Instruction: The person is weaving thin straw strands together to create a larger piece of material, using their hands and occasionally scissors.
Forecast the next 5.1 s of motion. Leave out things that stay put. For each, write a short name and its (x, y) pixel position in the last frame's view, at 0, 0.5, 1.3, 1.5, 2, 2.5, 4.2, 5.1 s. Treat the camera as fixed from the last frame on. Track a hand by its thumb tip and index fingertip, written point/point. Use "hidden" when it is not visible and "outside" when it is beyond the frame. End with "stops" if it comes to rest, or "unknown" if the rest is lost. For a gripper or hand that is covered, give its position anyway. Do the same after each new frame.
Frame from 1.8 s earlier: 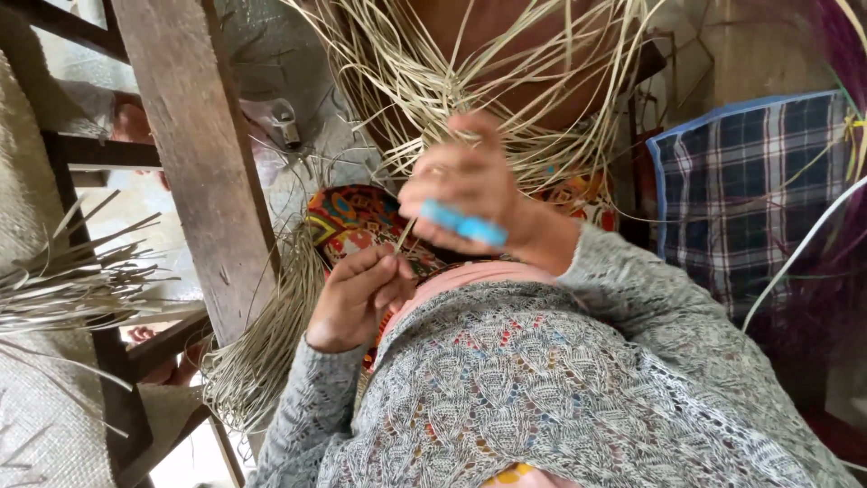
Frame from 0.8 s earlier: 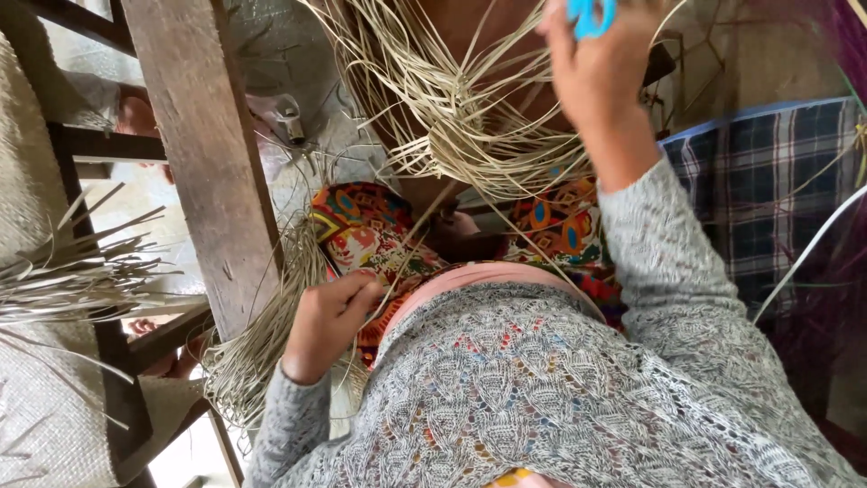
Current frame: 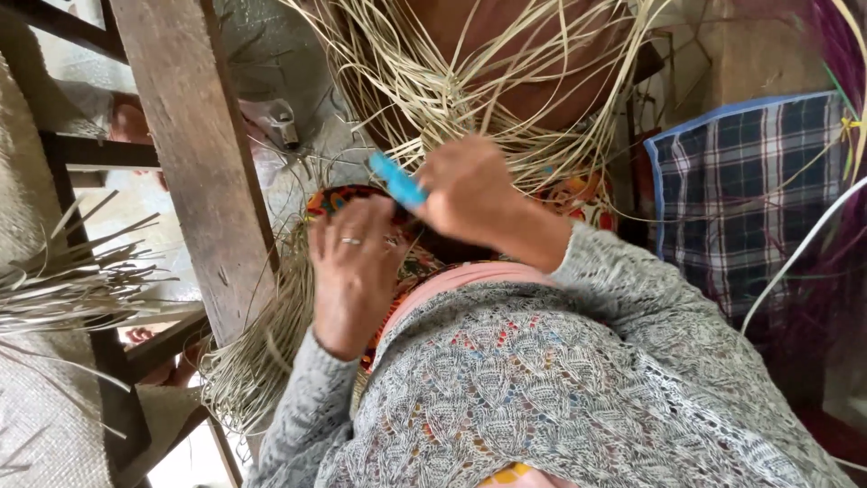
blue-handled scissors: (402, 183) (450, 87) (464, 220) (528, 101) (474, 212) (484, 224) (829, 33) (767, 106)
single straw strand: (406, 224) (420, 225) (429, 234) (457, 207) (437, 240) (446, 247) hidden (447, 211)
left hand: (401, 234)/(386, 205) (399, 288)/(405, 299) (428, 236)/(444, 250) (426, 273)/(441, 290) (405, 260)/(405, 219) (426, 273)/(440, 284) (247, 310)/(249, 302) (403, 237)/(411, 232)
right hand: (406, 182)/(436, 187) (438, 85)/(463, 115) (418, 205)/(444, 210) (488, 80)/(512, 70) (467, 150)/(481, 169) (447, 197)/(475, 207) (810, 35)/(792, 84) (534, 178)/(516, 182)

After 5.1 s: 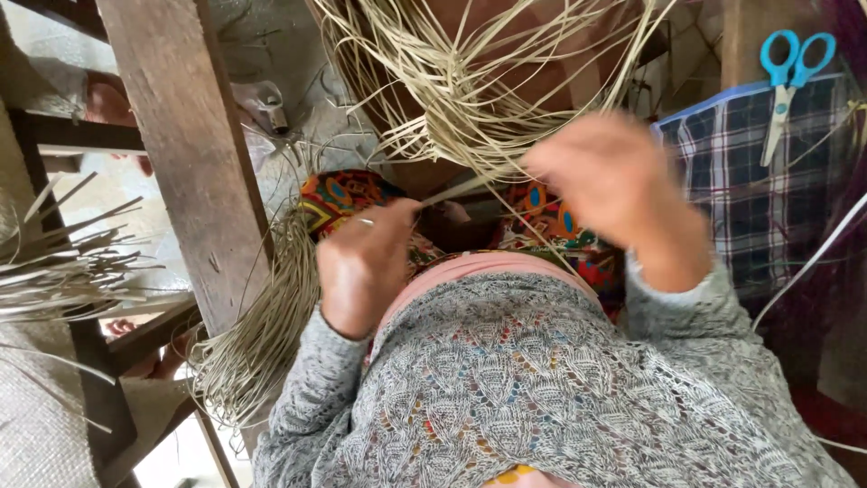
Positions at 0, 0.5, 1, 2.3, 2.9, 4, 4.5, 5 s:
single straw strand: (454, 191) (455, 172) (450, 168) (424, 185) (454, 190) (553, 78) (530, 104) (508, 97)
left hand: (408, 218)/(416, 213) (431, 186)/(439, 189) (410, 176)/(411, 165) (373, 225)/(379, 224) (412, 207)/(420, 211) (324, 282)/(325, 330) unknown
right hand: (545, 156)/(528, 159) (482, 188)/(475, 159) (521, 119)/(520, 123) (580, 55)/(570, 60) (498, 172)/(482, 172) (607, 93)/(601, 106) (565, 115)/(563, 115) (538, 117)/(537, 111)

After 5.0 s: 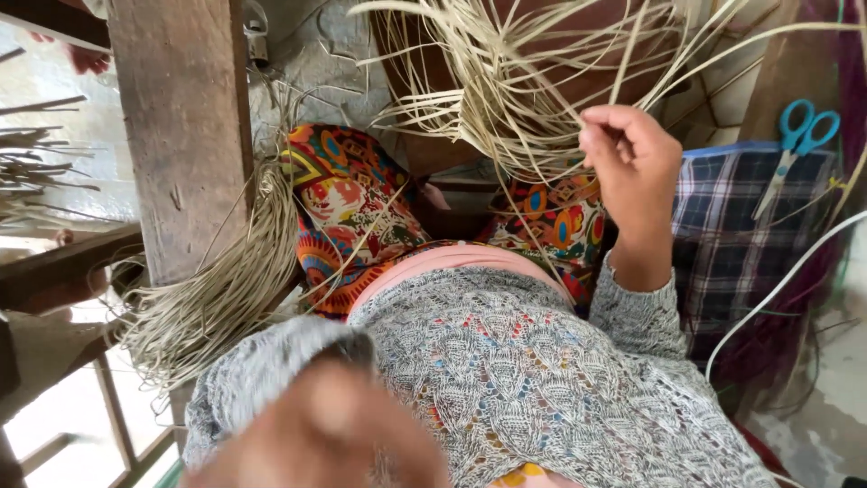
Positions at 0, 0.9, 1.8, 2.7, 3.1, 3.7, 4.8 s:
partly woven straw piece: (494, 84) (494, 84) (494, 84) (485, 72) (474, 71) (474, 69) (469, 75)
single straw strand: (558, 98) (483, 157) (449, 123) hidden hidden hidden hidden
left hand: outside/(395, 419) (469, 131)/(466, 149) (330, 73)/(326, 65) (472, 82)/(461, 84) (453, 86)/(462, 82) (466, 92)/(465, 81) (456, 105)/(460, 101)
right hand: (583, 126)/(584, 120) (489, 171)/(491, 171) (561, 170)/(552, 160) (491, 70)/(490, 65) (488, 66)/(478, 61) (479, 70)/(474, 71) (466, 124)/(473, 126)

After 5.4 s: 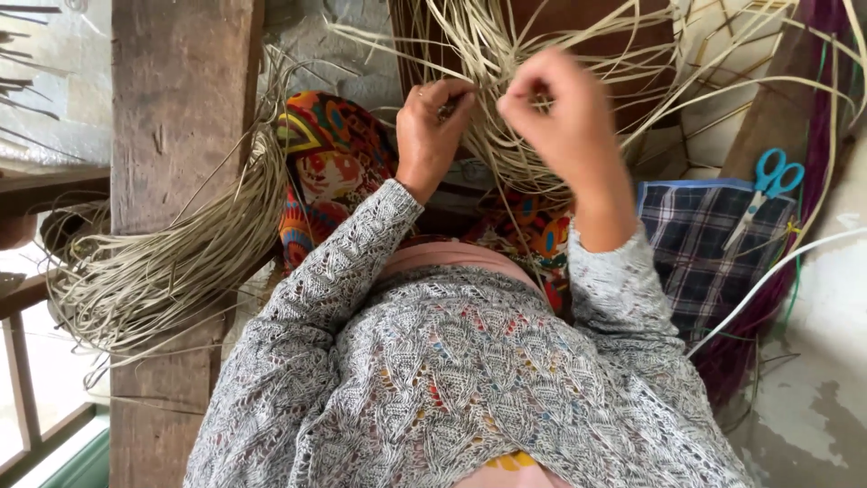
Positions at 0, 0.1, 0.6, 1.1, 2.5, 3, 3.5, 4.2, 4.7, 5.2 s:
left hand: (472, 98)/(473, 90) (474, 99)/(475, 90) (460, 99)/(464, 102) (479, 113)/(478, 110) (485, 110)/(483, 99) (485, 103)/(481, 100) (486, 102)/(480, 105) (493, 91)/(490, 95) (484, 100)/(472, 106) (482, 103)/(458, 122)
right hand: (508, 98)/(511, 102) (491, 111)/(500, 114) (484, 122)/(491, 142) (481, 93)/(482, 93) (501, 119)/(507, 124) (509, 120)/(524, 128) (496, 120)/(504, 111) (508, 98)/(510, 95) (512, 138)/(514, 156) outside

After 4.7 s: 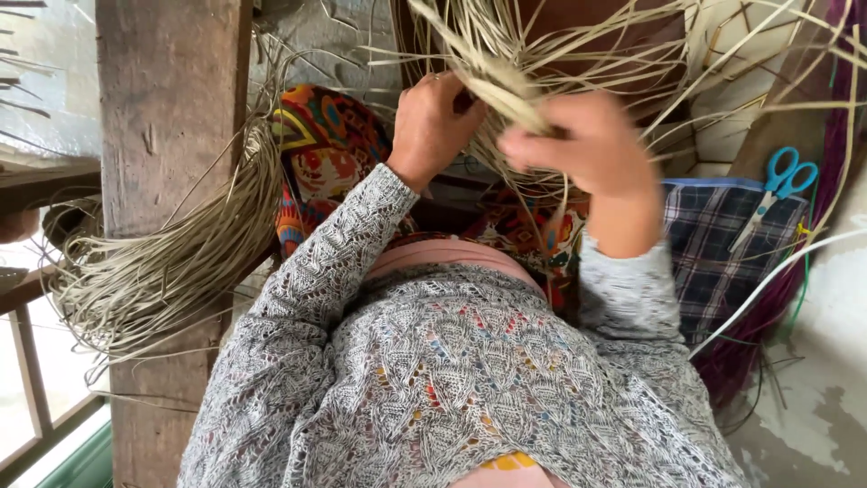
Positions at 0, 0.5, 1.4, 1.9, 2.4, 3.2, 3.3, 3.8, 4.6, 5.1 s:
single straw strand: hidden hidden hidden hidden hidden (459, 204) (460, 202) (633, 92) (484, 196) (511, 123)
left hand: (483, 97)/(470, 103) (481, 99)/(455, 120) (491, 93)/(468, 116) outside unknown
right hand: (509, 141)/(512, 158) outside (500, 179)/(506, 152) (485, 163)/(499, 167) (484, 149)/(503, 147) (485, 176)/(487, 141) (480, 185)/(475, 154) (684, 136)/(660, 139) (496, 202)/(492, 194) (727, 146)/(720, 157)

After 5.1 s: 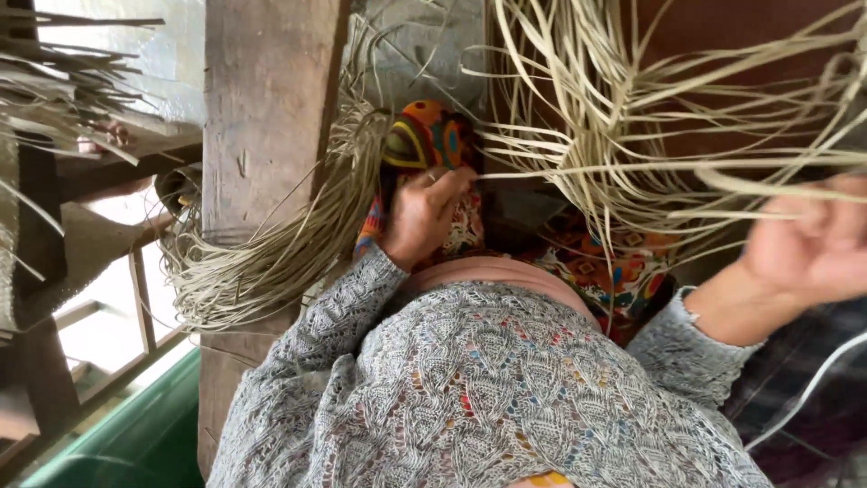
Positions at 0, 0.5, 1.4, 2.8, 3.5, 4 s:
single straw strand: (610, 168) (598, 139) (548, 190) (577, 237) (572, 216) (559, 230)
left hand: (457, 182)/(471, 171) (399, 180)/(387, 149) (423, 226)/(427, 201) (539, 215)/(535, 197) (452, 149)/(451, 146) (508, 179)/(520, 162)
right hand: outside outside (866, 198)/(855, 205) (818, 280)/(801, 260) outside (721, 290)/(731, 261)

